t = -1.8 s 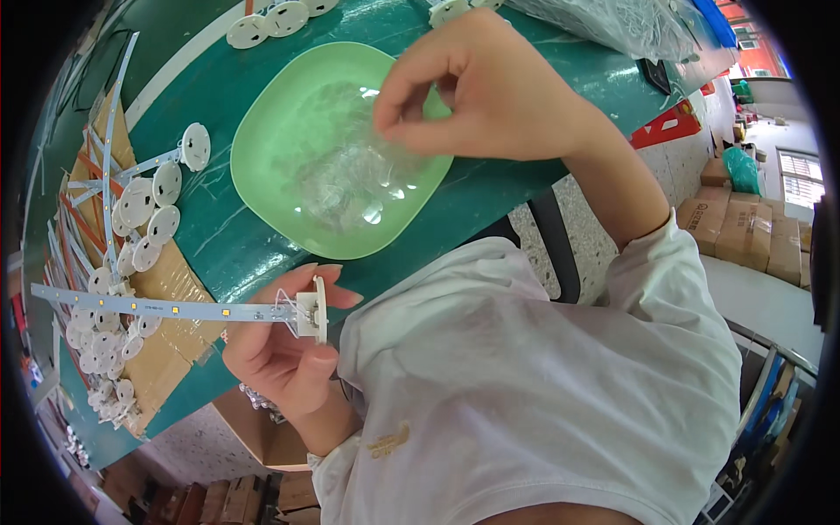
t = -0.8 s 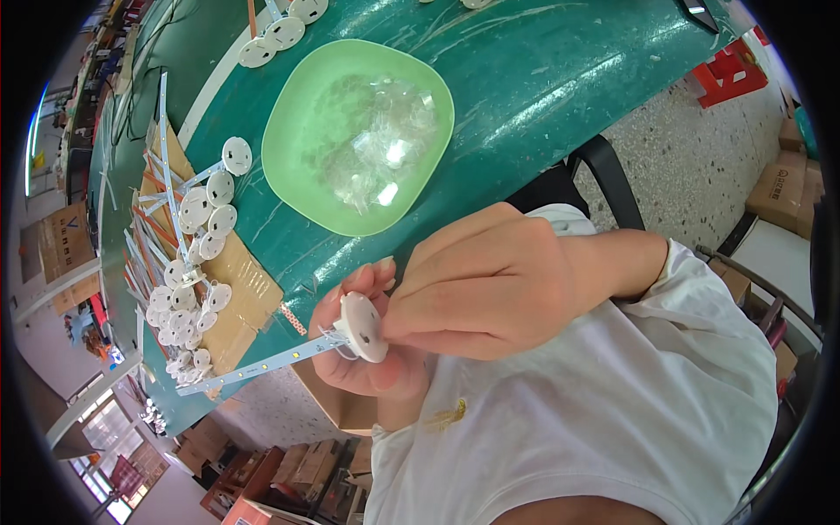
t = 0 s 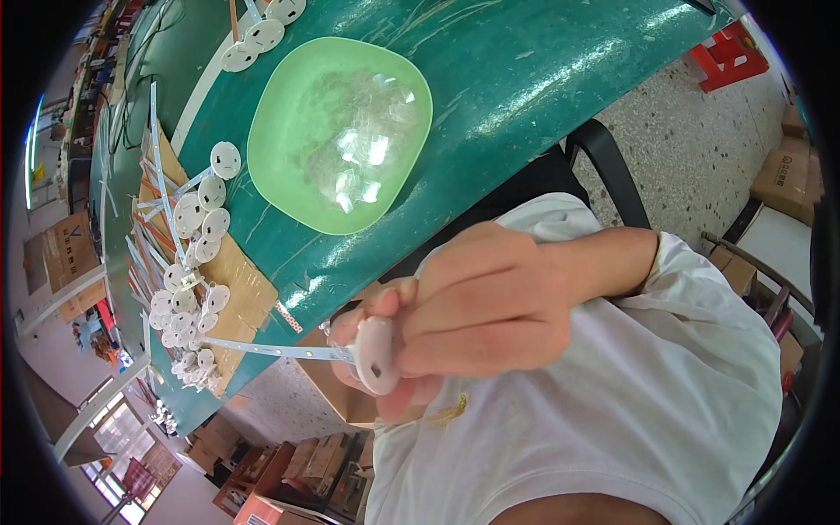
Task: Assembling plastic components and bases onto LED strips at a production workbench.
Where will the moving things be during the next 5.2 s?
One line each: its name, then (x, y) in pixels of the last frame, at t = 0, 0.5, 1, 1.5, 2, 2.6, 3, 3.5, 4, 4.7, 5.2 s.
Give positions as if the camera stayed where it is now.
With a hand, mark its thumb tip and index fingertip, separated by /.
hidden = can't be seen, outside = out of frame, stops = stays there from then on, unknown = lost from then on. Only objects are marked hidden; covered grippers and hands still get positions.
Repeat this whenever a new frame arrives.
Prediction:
LED strip with round white base: (295, 352) (274, 383) (257, 381) hidden hidden hidden hidden hidden hidden hidden hidden
LED strip with round white base: (282, 5) (282, 5) (282, 5) (282, 5) (282, 5) (212, 5) (280, 95) (235, 147) (214, 190) (201, 228) (206, 217)
left hand: (377, 425)/(334, 315) (401, 411)/(334, 332) (423, 432)/(370, 322) (186, 255)/(188, 271) (229, 290)/(211, 295) (310, 267)/(298, 266) (419, 314)/(383, 203) (464, 272)/(406, 191) (426, 306)/(372, 226) (362, 300)/(303, 248) (359, 309)/(303, 253)
right hand: (400, 370)/(407, 345) (412, 342)/(410, 328) (420, 349)/(405, 347) (527, 79)/(504, 67) outside (349, 16)/outside (454, 264)/(455, 241) (449, 235)/(454, 202) (444, 242)/(426, 227) (426, 109)/(403, 99) (392, 105)/(379, 100)

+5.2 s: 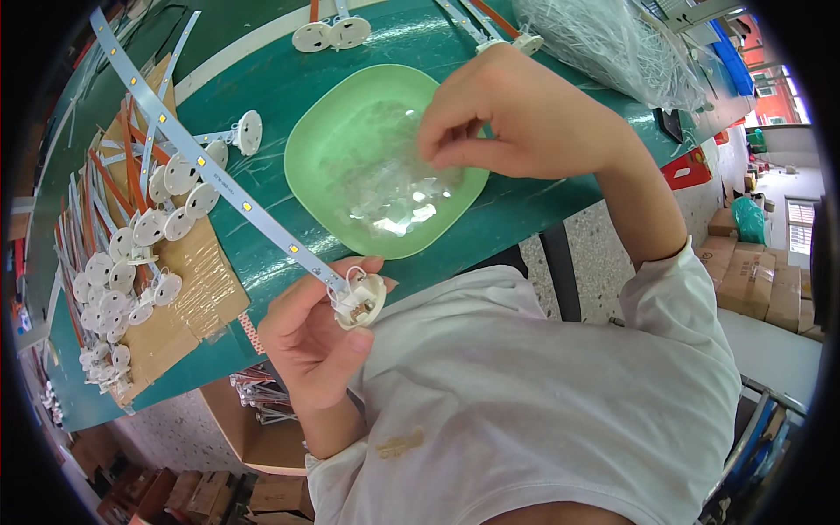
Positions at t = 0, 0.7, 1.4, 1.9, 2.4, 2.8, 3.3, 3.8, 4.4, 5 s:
LED strip with round white base: (223, 182) (220, 192) (226, 197) (234, 195) (217, 224) (225, 219) (195, 241) (218, 204) (230, 210) (243, 222)
left hand: (368, 337)/(333, 264) (360, 333)/(333, 263) (357, 338)/(329, 265) (357, 339)/(334, 263) (363, 346)/(322, 262) (395, 312)/(337, 214) (343, 316)/(293, 239) (363, 309)/(320, 229) (377, 314)/(328, 233) (376, 348)/(334, 244)
right hand: (455, 158)/(447, 149) (436, 125)/(434, 120) (402, 102)/(386, 86) (405, 107)/(381, 105) (411, 127)/(377, 126) (398, 172)/(365, 168) (413, 94)/(380, 91) (409, 148)/(406, 138) (406, 242)/(393, 229) (410, 247)/(415, 245)

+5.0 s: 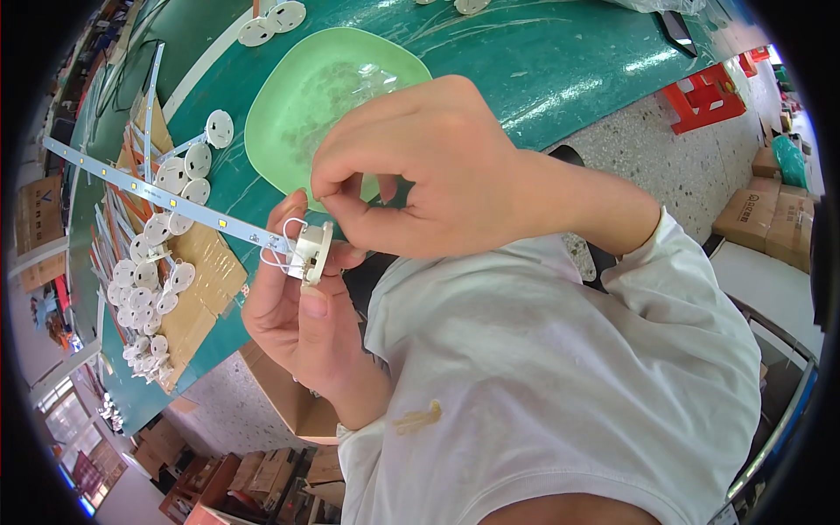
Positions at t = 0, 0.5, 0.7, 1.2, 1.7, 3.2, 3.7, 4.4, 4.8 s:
LED strip with round white base: (181, 206) (178, 214) (179, 203) (206, 181) (182, 203) (226, 249) (241, 245) (219, 242) (218, 220)
left hand: (311, 299)/(279, 207) (300, 304)/(266, 220) (304, 298)/(269, 212) (324, 305)/(298, 216) (278, 292)/(262, 209) (306, 361)/(284, 255) (348, 338)/(322, 250) (322, 319)/(307, 239) (316, 314)/(307, 223)
right hand: (344, 196)/(342, 193) (413, 105)/(397, 100) (553, 10)/(558, 18) (378, 194)/(376, 173) (412, 162)/(377, 160) (397, 280)/(385, 282) (369, 295)/(395, 269) (428, 255)/(435, 244) (383, 233)/(377, 215)

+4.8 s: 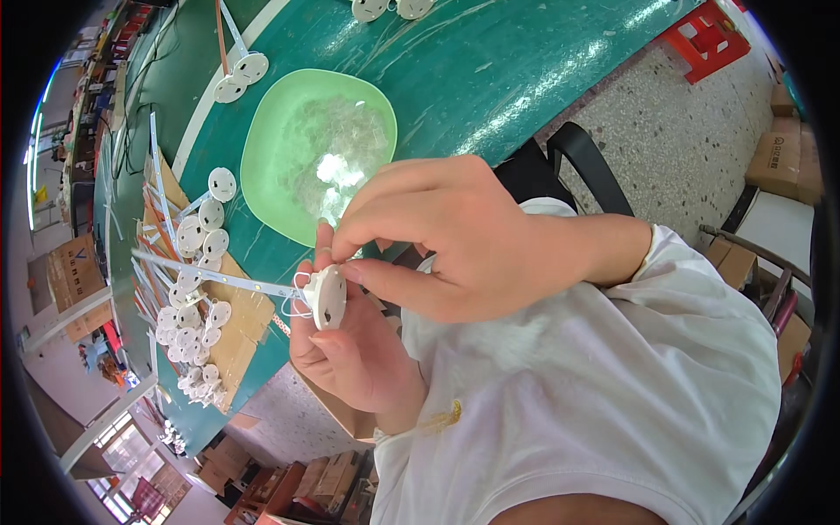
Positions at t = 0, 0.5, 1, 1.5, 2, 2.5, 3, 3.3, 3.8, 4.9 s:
LED strip with round white base: (226, 280) (213, 280) (113, 283) hidden hidden hidden hidden hidden hidden hidden
LED strip with round white base: (367, 7) (367, 7) (367, 7) (367, 7) outside (259, 183) (264, 207) (248, 217) (195, 298) (225, 360)
left hand: (317, 345)/(305, 263) (284, 358)/(276, 271) (143, 289)/(142, 302) (184, 312)/(153, 308) (357, 303)/(342, 273) (426, 297)/(385, 210) (423, 313)/(388, 235) (410, 318)/(374, 244) (268, 333)/(254, 275) (306, 345)/(244, 290)
right hand: (363, 267)/(351, 254) (386, 230)/(380, 225) outside (394, 1)/outside (396, 18)/(384, 6) (469, 263)/(456, 257) (446, 256)/(445, 249) (441, 268)/(427, 265) (362, 168)/(342, 163) (324, 235)/(317, 223)

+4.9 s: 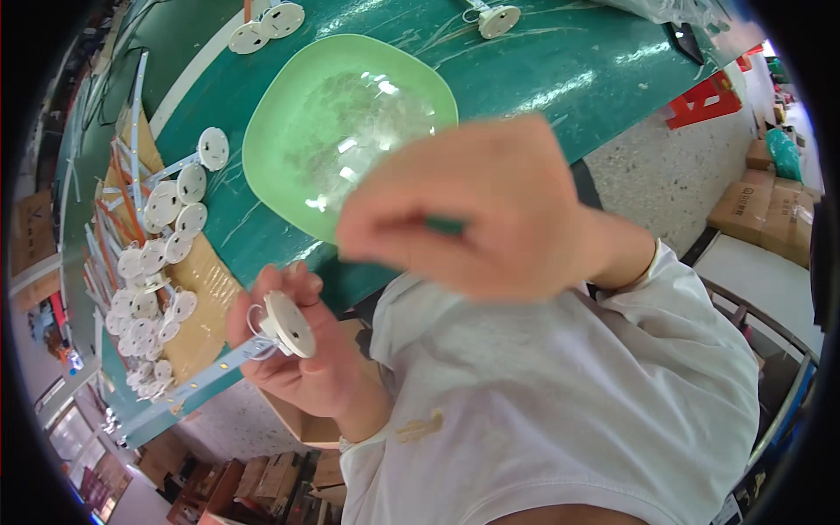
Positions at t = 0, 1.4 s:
LED strip with round white base: (210, 374) (261, 345)
left hand: (320, 360)/(229, 281) (394, 401)/(335, 298)
right hand: (372, 230)/(367, 214) (434, 350)/(438, 347)

